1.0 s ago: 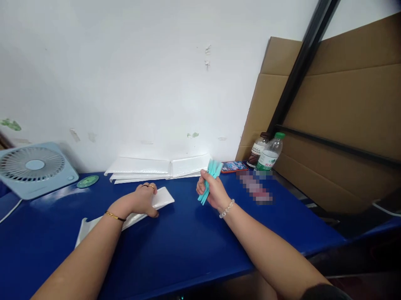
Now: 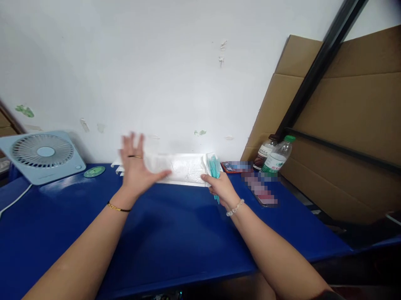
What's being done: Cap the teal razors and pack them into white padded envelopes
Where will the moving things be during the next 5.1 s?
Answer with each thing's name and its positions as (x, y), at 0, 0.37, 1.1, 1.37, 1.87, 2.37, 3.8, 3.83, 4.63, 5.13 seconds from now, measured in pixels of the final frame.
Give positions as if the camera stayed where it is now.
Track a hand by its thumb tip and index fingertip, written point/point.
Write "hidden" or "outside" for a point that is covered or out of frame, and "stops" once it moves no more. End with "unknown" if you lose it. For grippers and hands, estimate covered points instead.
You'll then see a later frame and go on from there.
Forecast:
white padded envelope: (162, 186) (173, 178) (174, 169) (172, 169) (167, 175) (172, 181) (146, 161) (145, 160) (148, 163) (148, 163)
bunch of teal razors: (207, 181) (213, 176) (221, 137) (213, 131) (181, 149) hidden hidden hidden hidden hidden
white padded envelope: hidden hidden hidden hidden hidden hidden (198, 160) (198, 160) (175, 191) (176, 177)
left hand: (171, 172)/(149, 142) (177, 190)/(179, 164) (182, 178)/(176, 157) (181, 179)/(174, 156) (182, 179)/(175, 158) (172, 176)/(178, 161) unknown

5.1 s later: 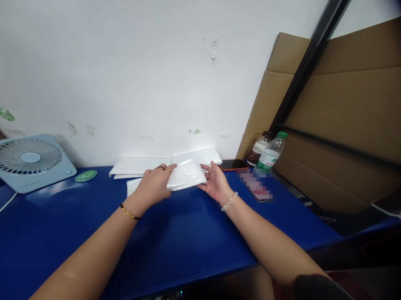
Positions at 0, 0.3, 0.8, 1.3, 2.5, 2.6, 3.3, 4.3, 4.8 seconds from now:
white padded envelope: (172, 178) (170, 168) (172, 165) (120, 194) (106, 214) (96, 206) stops
teal razor: hidden hidden hidden hidden (167, 213) (168, 213) (182, 192) (184, 181) (179, 179)
left hand: (168, 189)/(177, 166) (176, 173)/(182, 170) (175, 171)/(181, 169) (115, 201)/(142, 184) (161, 212)/(168, 200) (161, 210)/(167, 200) (179, 188)/(178, 196) (186, 187)/(186, 188) (174, 183)/(174, 180)
right hand: (209, 164)/(200, 167) (204, 171)/(193, 172) (197, 170)/(196, 177) (207, 169)/(212, 179) (188, 192)/(190, 192) (175, 208)/(180, 202) (190, 190)/(192, 190) (202, 185)/(203, 184) (204, 182)/(203, 181)

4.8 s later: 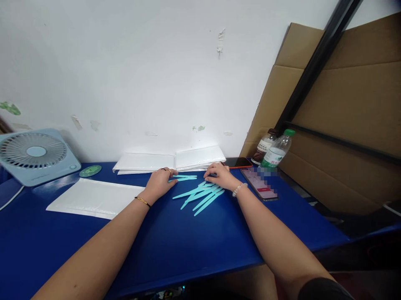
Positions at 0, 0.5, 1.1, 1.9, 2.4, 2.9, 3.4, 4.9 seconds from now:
teal razor: hidden hidden hidden (202, 200) (202, 200) (202, 200) (198, 192) (184, 180)
teal razor: hidden hidden (186, 198) (193, 187) (194, 176) (184, 177) hidden hidden
left hand: (177, 180)/(177, 177) (190, 192)/(187, 192) (178, 179)/(178, 177) (186, 188)/(185, 189) (188, 181)/(186, 181) (180, 180)/(178, 180) (180, 177)/(180, 174) (184, 182)/(184, 186)
right hand: (206, 179)/(206, 178) (200, 190)/(201, 187) (211, 177)/(211, 177) (207, 183)/(209, 183) (200, 179)/(202, 181) (214, 175)/(216, 176) (212, 192)/(214, 191) (211, 182)/(214, 182)

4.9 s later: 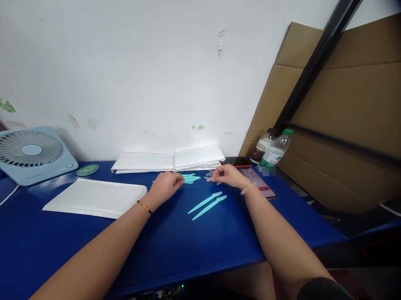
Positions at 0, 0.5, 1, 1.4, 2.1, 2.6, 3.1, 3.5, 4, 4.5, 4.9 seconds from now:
teal razor: (209, 207) (209, 207) (209, 207) (202, 207) (184, 176) (184, 177) (187, 178) (193, 198) stops
teal razor: (204, 203) (198, 197) (180, 182) (186, 185) (186, 185) (186, 185) (186, 185) (186, 185) hidden hidden hidden
clear razor cap: hidden hidden hidden hidden (213, 166) (205, 168) (200, 173) (207, 198) stops
left hand: (183, 182)/(183, 186) (182, 179)/(182, 174) (181, 180)/(183, 181) (187, 183)/(187, 180) (185, 178)/(184, 182) (186, 180)/(185, 184) (188, 181)/(188, 187) (192, 195)/(192, 196) (179, 184)/(179, 186) (181, 182)/(180, 184) (184, 182)/(182, 185)
right hand: (211, 181)/(213, 181) (214, 195)/(214, 193) (214, 180)/(216, 178) (216, 202)/(216, 199) (213, 170)/(212, 168) (210, 166)/(210, 170) (204, 170)/(207, 174) (219, 180)/(218, 180) (214, 178)/(213, 179) (204, 179)/(205, 178) (204, 178)/(205, 176)

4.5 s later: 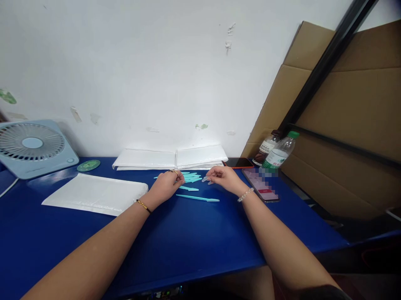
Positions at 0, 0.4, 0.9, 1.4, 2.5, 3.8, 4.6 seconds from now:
teal razor: (188, 178) (191, 180) (193, 183) (192, 198) stops
right hand: (207, 179)/(208, 177) (207, 178)/(207, 176) (204, 183)/(203, 181) (215, 184)/(214, 184) (202, 176)/(204, 180) (208, 173)/(208, 175) (218, 172)/(217, 174)

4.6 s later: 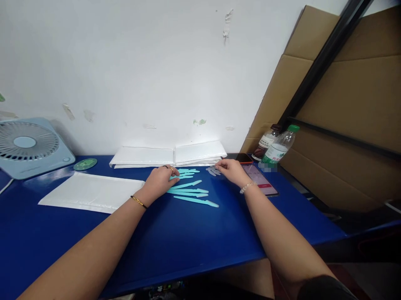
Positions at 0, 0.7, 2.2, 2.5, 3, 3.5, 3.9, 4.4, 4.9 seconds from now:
left hand: (179, 180)/(178, 179) (177, 178)/(175, 180) (178, 178)/(176, 177) (173, 177)/(172, 178) (174, 172)/(173, 177) (177, 170)/(174, 177) (177, 172)/(175, 177) (183, 177)/(180, 182) (172, 175)/(171, 175)
right hand: (216, 168)/(215, 171) (207, 174)/(206, 175) (217, 168)/(218, 170) (214, 175)/(215, 175) (214, 172)/(212, 174) (209, 184)/(206, 184) (209, 166)/(207, 166) (203, 173)/(201, 173) (213, 170)/(212, 168)

